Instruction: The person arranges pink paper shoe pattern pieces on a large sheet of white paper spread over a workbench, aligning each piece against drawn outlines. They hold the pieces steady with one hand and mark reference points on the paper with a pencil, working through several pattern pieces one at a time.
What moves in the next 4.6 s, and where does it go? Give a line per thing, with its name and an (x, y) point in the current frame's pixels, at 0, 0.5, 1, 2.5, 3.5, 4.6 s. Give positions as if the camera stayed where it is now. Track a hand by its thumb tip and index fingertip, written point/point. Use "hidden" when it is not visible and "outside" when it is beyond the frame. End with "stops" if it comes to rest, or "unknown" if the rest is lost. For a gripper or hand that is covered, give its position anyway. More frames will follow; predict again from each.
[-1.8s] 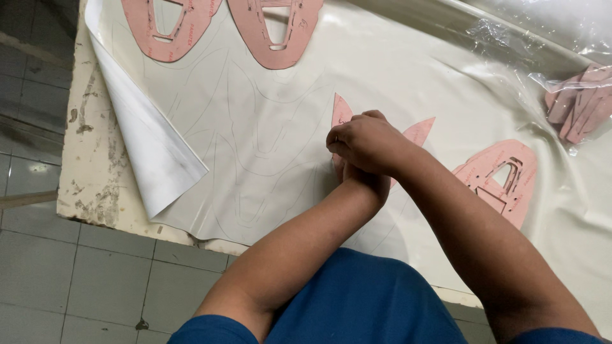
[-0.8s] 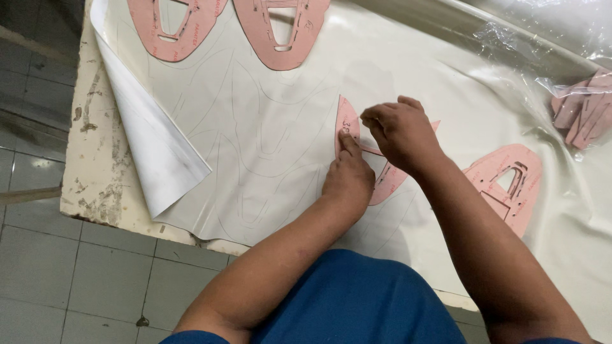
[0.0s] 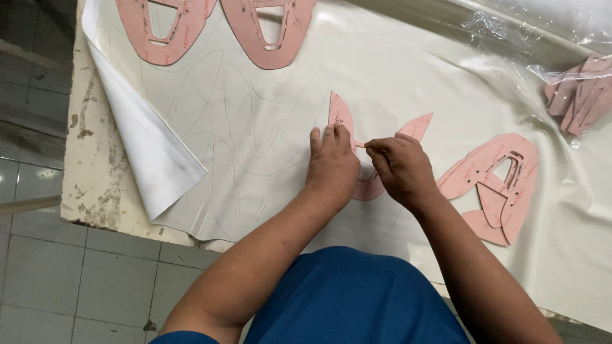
pink U-shaped shoe pattern marked 38: (364, 145) (370, 147) (368, 147) (365, 146) (377, 145) (377, 148)
thin yellow pencil: hidden (380, 172) (393, 147) (411, 161) hidden hidden
left hand: (340, 171)/(339, 164) (342, 176)/(338, 161) (349, 176)/(372, 148) (344, 171)/(375, 143) (347, 168)/(350, 140) (377, 176)/(373, 150)
right hand: (372, 152)/(370, 147) (385, 175)/(385, 174) (399, 146)/(400, 145) (415, 168)/(415, 167) (377, 204)/(377, 197) (347, 152)/(341, 140)

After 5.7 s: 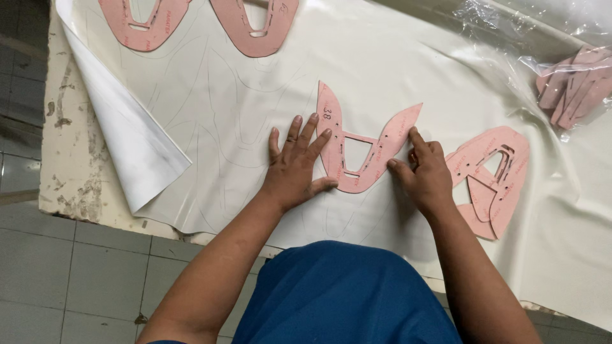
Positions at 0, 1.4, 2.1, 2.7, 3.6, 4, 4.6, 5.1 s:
left hand: (336, 186)/(327, 134) (336, 188)/(334, 140) (334, 195)/(331, 145) (334, 196)/(332, 145) (333, 196)/(331, 146) (334, 194)/(331, 145) stops
right hand: (390, 164)/(414, 130) (411, 134)/(425, 106) (402, 143)/(418, 123) (403, 143)/(418, 122) (402, 142)/(417, 122) (404, 143)/(417, 124) (389, 161)/(388, 156) (384, 169)/(384, 167)

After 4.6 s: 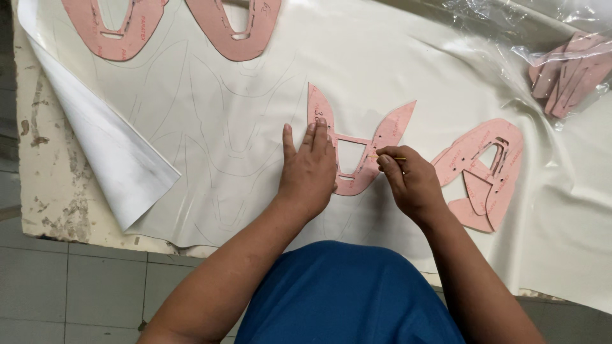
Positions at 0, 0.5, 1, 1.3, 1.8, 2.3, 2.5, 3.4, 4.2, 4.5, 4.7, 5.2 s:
thin yellow pencil: (390, 158) (384, 166) (371, 172) (362, 180) (354, 171) (357, 171) (348, 175) (353, 148) (345, 129) (402, 131) (406, 141) (399, 145)
left hand: (332, 185)/(324, 143) (333, 186)/(325, 139) (334, 186)/(325, 139) (335, 185)/(325, 136) (335, 186)/(327, 137) (336, 186)/(328, 139) (337, 186)/(328, 137) (338, 185)/(325, 154) (335, 182)/(329, 139) (334, 183)/(338, 138) (326, 166)/(350, 136) (323, 170)/(347, 138)
right hand: (383, 157)/(382, 152) (378, 165)/(378, 162) (370, 174)/(371, 171) (362, 184)/(364, 181) (355, 172)/(353, 167) (355, 176)/(350, 169) (350, 181)/(347, 172) (350, 152)/(349, 147) (343, 134)/(343, 130) (399, 128)/(394, 128) (404, 139)/(400, 137) (396, 140)/(394, 140)

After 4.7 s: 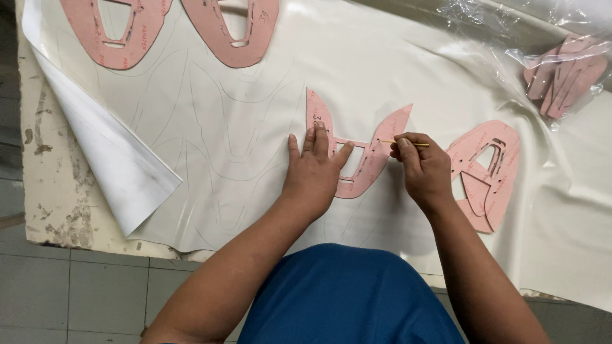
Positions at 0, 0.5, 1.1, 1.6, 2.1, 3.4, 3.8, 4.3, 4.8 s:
pink U-shaped shoe pattern marked 38: (351, 142) (350, 143) (351, 143) (292, 174) (352, 104) (362, 74) stops
thin yellow pencil: (404, 143) (398, 147) (414, 162) (413, 134) (411, 104) hidden hidden hidden hidden
left hand: (326, 169)/(349, 139) (323, 173)/(346, 141) (333, 191)/(339, 146) (307, 205)/(292, 167) (322, 134)/(302, 92) (326, 100)/(321, 65) stops
right hand: (403, 141)/(398, 139) (395, 143)/(392, 142) (420, 152)/(405, 144) (333, 210)/(317, 197) (389, 109)/(388, 108) (405, 84)/(418, 62) (406, 82)/(419, 60) stops

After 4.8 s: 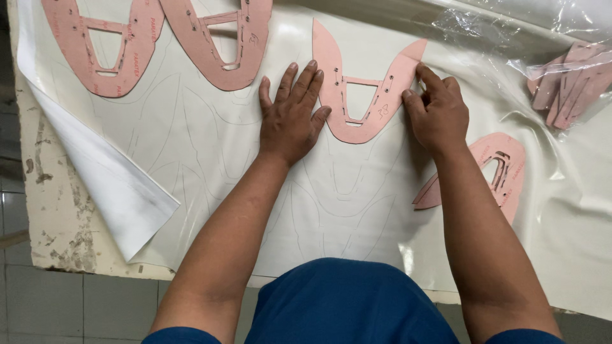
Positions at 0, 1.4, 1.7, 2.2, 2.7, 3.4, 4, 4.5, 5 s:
thin yellow pencil: hidden hidden hidden hidden hidden hidden (386, 40) (354, 26) (324, 12)
left hand: (326, 109)/(318, 74) (338, 126)/(327, 84) (344, 134)/(329, 81) (345, 133)/(328, 80) (346, 145)/(326, 82) (347, 139)/(329, 80) (365, 113)/(360, 75) (371, 125)/(364, 94) (363, 124)/(358, 92)
right hand: (404, 91)/(418, 63) (401, 95)/(416, 64) (402, 94)/(416, 63) (402, 93)/(417, 61) (402, 94)/(417, 62) (402, 93)/(415, 62) (386, 50)/(384, 43) (325, 100)/(326, 104) (302, 11)/(303, 17)

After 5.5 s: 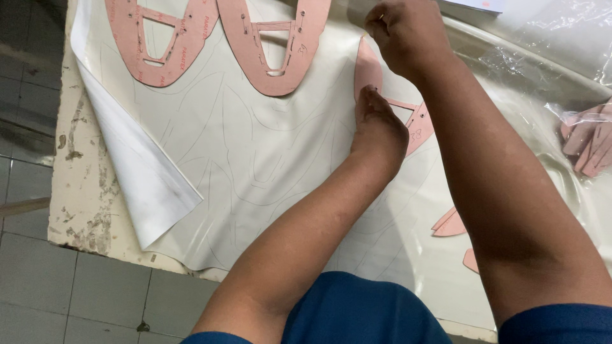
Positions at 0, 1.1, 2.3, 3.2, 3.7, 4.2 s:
thin yellow pencil: hidden (399, 95) (431, 97) (479, 63) (483, 63) (426, 146)
left hand: (376, 136)/(378, 94) (371, 136)/(367, 130) (375, 142)/(389, 101) (370, 141)/(400, 101) stops

